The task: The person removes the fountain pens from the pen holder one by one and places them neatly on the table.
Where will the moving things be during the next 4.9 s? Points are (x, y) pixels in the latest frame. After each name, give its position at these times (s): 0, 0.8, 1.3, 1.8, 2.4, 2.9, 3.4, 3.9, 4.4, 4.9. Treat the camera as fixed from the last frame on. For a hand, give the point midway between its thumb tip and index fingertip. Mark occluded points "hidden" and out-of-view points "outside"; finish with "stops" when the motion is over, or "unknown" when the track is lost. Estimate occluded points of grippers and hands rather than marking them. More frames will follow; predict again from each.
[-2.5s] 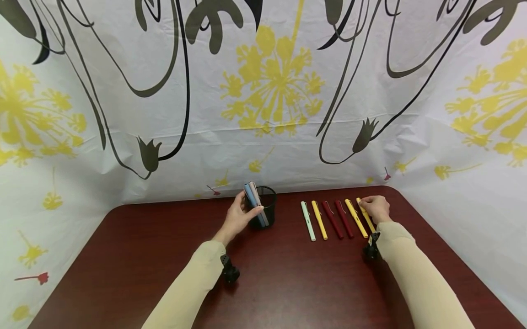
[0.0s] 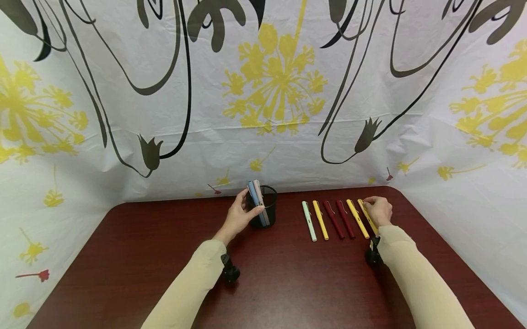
right hand: (369, 202) (370, 203) (369, 204) (370, 205) (371, 205) (369, 193) (318, 178) (283, 179) (267, 183) (262, 185)

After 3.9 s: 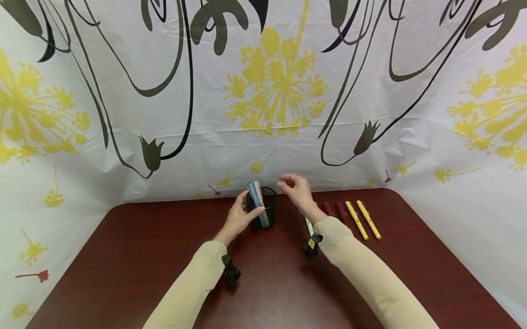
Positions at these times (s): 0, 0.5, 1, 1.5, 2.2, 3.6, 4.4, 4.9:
pale pink fountain pen: (262, 203) (262, 203) (262, 203) (261, 203) (261, 203) (268, 186) (301, 181) (319, 187)
right hand: (283, 181) (267, 185) (263, 186) (261, 187) (260, 188) (275, 171) (310, 164) (327, 170)

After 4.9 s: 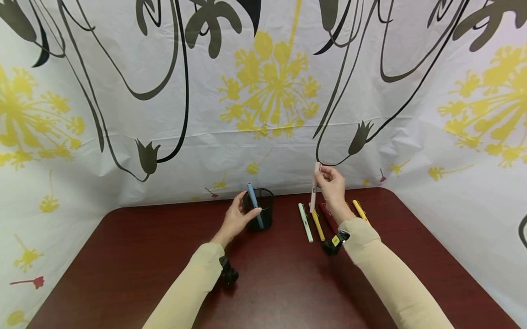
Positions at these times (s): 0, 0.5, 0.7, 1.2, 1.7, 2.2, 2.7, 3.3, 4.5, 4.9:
pale pink fountain pen: (315, 187) (327, 191) (334, 192) (357, 197) (375, 207) (379, 214) (379, 218) stops
right hand: (322, 170) (334, 173) (341, 175) (363, 180) (377, 191) (379, 198) (377, 202) (373, 205) (371, 205) (376, 206)

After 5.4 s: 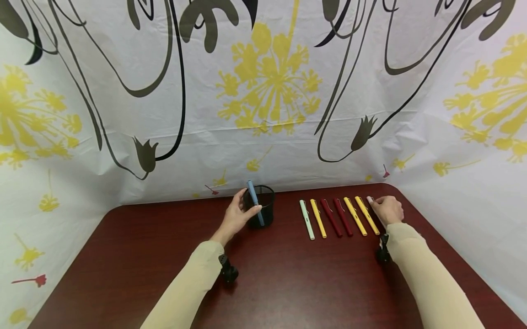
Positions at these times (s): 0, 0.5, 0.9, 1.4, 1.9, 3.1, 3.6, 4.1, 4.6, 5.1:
blue fountain pen: (257, 203) (257, 203) (257, 203) (257, 203) (257, 203) (257, 203) (256, 203) (256, 203) (257, 199) (264, 190)
right hand: (379, 203) (376, 191) (345, 179) (293, 177) (267, 182) (256, 187) (255, 188) (256, 189) (258, 184) (270, 174)

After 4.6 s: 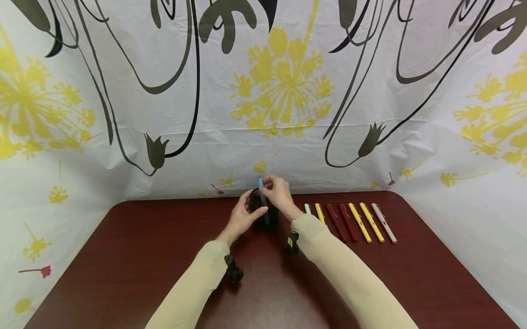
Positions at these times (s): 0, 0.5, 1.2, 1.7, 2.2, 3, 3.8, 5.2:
blue fountain pen: (263, 200) (271, 192) (295, 178) (316, 184) (341, 192) (393, 207) (401, 222) (395, 223)
right hand: (266, 186) (278, 176) (307, 162) (322, 167) (344, 174) (394, 190) (400, 206) (394, 209)

